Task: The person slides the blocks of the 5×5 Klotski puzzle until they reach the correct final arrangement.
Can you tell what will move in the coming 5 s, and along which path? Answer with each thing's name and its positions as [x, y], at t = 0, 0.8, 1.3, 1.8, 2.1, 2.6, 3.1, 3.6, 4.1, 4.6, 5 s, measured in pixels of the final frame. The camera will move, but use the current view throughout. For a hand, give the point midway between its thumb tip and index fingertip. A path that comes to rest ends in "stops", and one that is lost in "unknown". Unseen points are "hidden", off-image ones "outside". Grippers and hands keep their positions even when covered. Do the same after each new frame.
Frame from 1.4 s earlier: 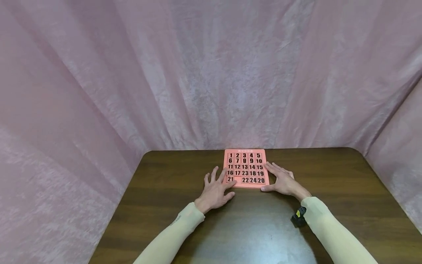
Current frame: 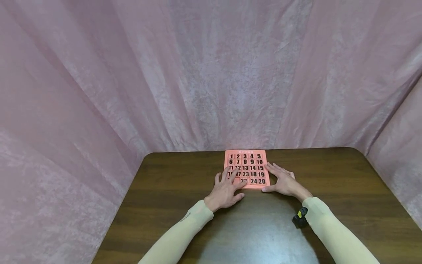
pink number tile 18: [253, 175] [253, 175] [253, 175] [253, 175] [253, 175] [252, 174] [245, 175] stops
pink number tile 19: [261, 175] [261, 175] [261, 175] [261, 175] [261, 175] [261, 175] [261, 175] [260, 174] [258, 175] [252, 175] [252, 174]
left hand: [244, 187] [239, 188] [245, 180] [245, 183] [245, 185] [255, 179] [245, 178] [261, 179] [262, 179] [253, 178] [259, 190]

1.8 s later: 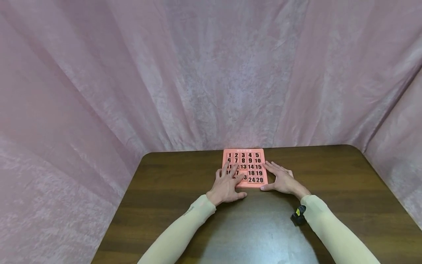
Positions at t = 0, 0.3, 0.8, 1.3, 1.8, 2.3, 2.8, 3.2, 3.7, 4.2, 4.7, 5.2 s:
left hand: [244, 182] [244, 184] [254, 178] [244, 176] [259, 177] [261, 178] [252, 177] [258, 188] [257, 186] [257, 183] [256, 180] [256, 179]

